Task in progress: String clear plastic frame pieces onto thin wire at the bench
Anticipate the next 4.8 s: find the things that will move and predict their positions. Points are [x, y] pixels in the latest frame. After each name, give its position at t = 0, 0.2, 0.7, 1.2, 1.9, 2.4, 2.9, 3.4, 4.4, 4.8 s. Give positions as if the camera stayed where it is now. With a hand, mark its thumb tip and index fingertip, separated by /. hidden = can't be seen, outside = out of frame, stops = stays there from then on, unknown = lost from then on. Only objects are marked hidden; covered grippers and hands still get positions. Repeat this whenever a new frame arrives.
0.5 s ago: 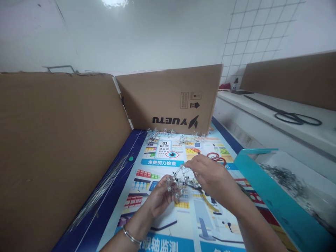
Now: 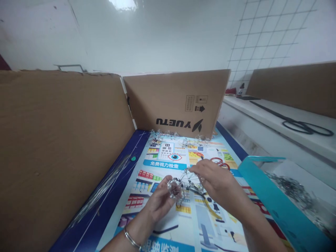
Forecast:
bunch of clear plastic pieces on thin wire: [183, 187] [183, 186] [187, 185] [187, 187] [186, 187] [187, 193] [185, 193] [186, 184] [187, 179] [189, 179]
left hand: [172, 186]/[171, 178] [171, 184]/[169, 179] [170, 187]/[169, 182] [171, 187]/[170, 183] [172, 187]/[171, 186] [171, 193]/[170, 188] [172, 199]/[168, 191] [170, 183]/[171, 180] [181, 195]/[173, 177] [172, 187]/[172, 175]
right hand: [204, 175]/[189, 171] [203, 176]/[188, 171] [207, 174]/[192, 171] [208, 174]/[194, 172] [208, 176]/[191, 173] [213, 181]/[195, 182] [210, 180]/[196, 182] [203, 169]/[195, 166] [206, 165]/[199, 163] [204, 165]/[198, 164]

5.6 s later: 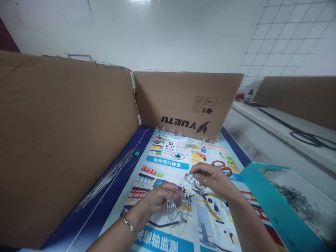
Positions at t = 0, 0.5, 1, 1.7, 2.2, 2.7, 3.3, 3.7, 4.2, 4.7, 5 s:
bunch of clear plastic pieces on thin wire: [184, 197] [187, 209] [185, 197] [178, 195] [160, 189] [158, 193] [160, 197] [160, 187] [163, 179] [167, 184] [164, 191]
left hand: [179, 197]/[180, 199] [186, 215]/[193, 215] [180, 190]/[178, 186] [174, 185]/[171, 184] [158, 178]/[156, 180] [159, 182]/[158, 183] [158, 185]/[157, 186] [158, 176]/[157, 176] [162, 173]/[164, 174] [163, 176]/[167, 177] [161, 181]/[164, 183]
right hand: [194, 175]/[190, 174] [193, 178]/[190, 179] [196, 173]/[193, 175] [190, 178]/[188, 177] [176, 183]/[173, 177] [176, 186]/[172, 178] [175, 199]/[170, 184] [176, 198]/[178, 189] [190, 204]/[181, 205] [189, 203]/[183, 201] [188, 199]/[185, 201]

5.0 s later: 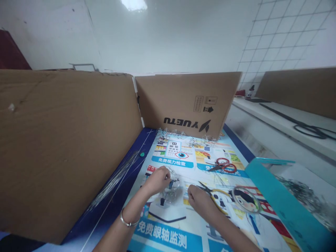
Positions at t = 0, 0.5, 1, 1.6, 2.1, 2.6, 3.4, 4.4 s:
bunch of clear plastic pieces on thin wire: [171, 188] [168, 193] [169, 192] [177, 187] [175, 190] [178, 190] [177, 189] [179, 191]
left hand: [167, 179]/[170, 181] [165, 191]/[169, 194] [168, 180]/[172, 182] [174, 173]/[173, 177] [176, 178]/[175, 181] stops
right hand: [194, 195]/[191, 197] [182, 189]/[177, 189] [178, 185]/[173, 187] [181, 174]/[174, 175] [182, 179]/[177, 179] [183, 180]/[178, 179] [182, 181]/[177, 181] [184, 181]/[180, 181]

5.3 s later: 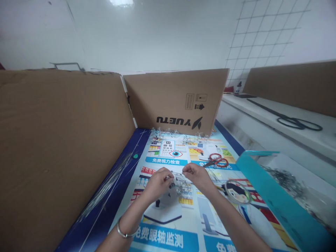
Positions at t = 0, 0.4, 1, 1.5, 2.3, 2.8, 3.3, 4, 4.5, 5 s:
bunch of clear plastic pieces on thin wire: [181, 185] [181, 186] [180, 185] [178, 186] [177, 187] [177, 187] [176, 189] [176, 191] [175, 189] [177, 192]
left hand: [170, 179]/[174, 180] [174, 178]/[175, 178] [173, 175]/[175, 180] [174, 176]/[176, 179] [174, 179]/[178, 181] [172, 179]/[176, 182] [169, 177]/[171, 179] [175, 174]/[174, 180] [172, 175]/[169, 167] [173, 181]/[174, 170]
right hand: [185, 174]/[184, 173] [187, 176]/[182, 177] [186, 176]/[180, 178] [183, 178]/[177, 179] [181, 180]/[177, 179] [182, 181]/[178, 180] [182, 178]/[180, 177] [183, 180]/[180, 177] [180, 180]/[178, 172] [180, 183]/[177, 175]

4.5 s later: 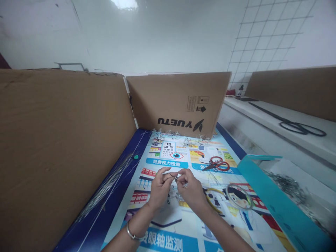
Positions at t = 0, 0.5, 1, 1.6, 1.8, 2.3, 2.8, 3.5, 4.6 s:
bunch of clear plastic pieces on thin wire: [175, 192] [177, 195] [182, 200] [181, 202] [181, 203] [184, 198] [182, 195] [173, 197] [173, 197]
left hand: [173, 177]/[170, 169] [174, 184]/[175, 172] [175, 191]/[179, 177] [171, 188]/[178, 181] [172, 190]/[178, 184] [176, 187]/[178, 184] [174, 180]/[172, 176] [168, 173]/[162, 171] [170, 175]/[163, 173]
right hand: [180, 183]/[179, 175] [181, 186]/[177, 178] [182, 187]/[180, 181] [182, 186]/[179, 191] [184, 187]/[181, 192] [186, 185]/[184, 186] [180, 184]/[179, 181] [180, 186]/[177, 191] [177, 187]/[175, 188]

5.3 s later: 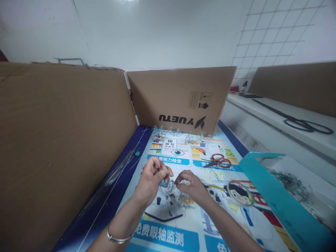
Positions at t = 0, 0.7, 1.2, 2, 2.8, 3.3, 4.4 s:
bunch of clear plastic pieces on thin wire: [174, 194] [175, 194] [174, 194] [174, 198] [175, 192] [181, 186] [188, 176]
left hand: [170, 171]/[161, 170] [166, 170]/[157, 170] [164, 169]/[154, 168] [179, 181]/[177, 181] [165, 175]/[167, 176] [163, 182]/[166, 184] [169, 195]/[171, 197]
right hand: [180, 185]/[176, 186] [180, 185]/[177, 187] [179, 186]/[177, 187] [176, 186]/[181, 186] [179, 182]/[179, 182] [188, 174]/[188, 173] [196, 168]/[196, 166]

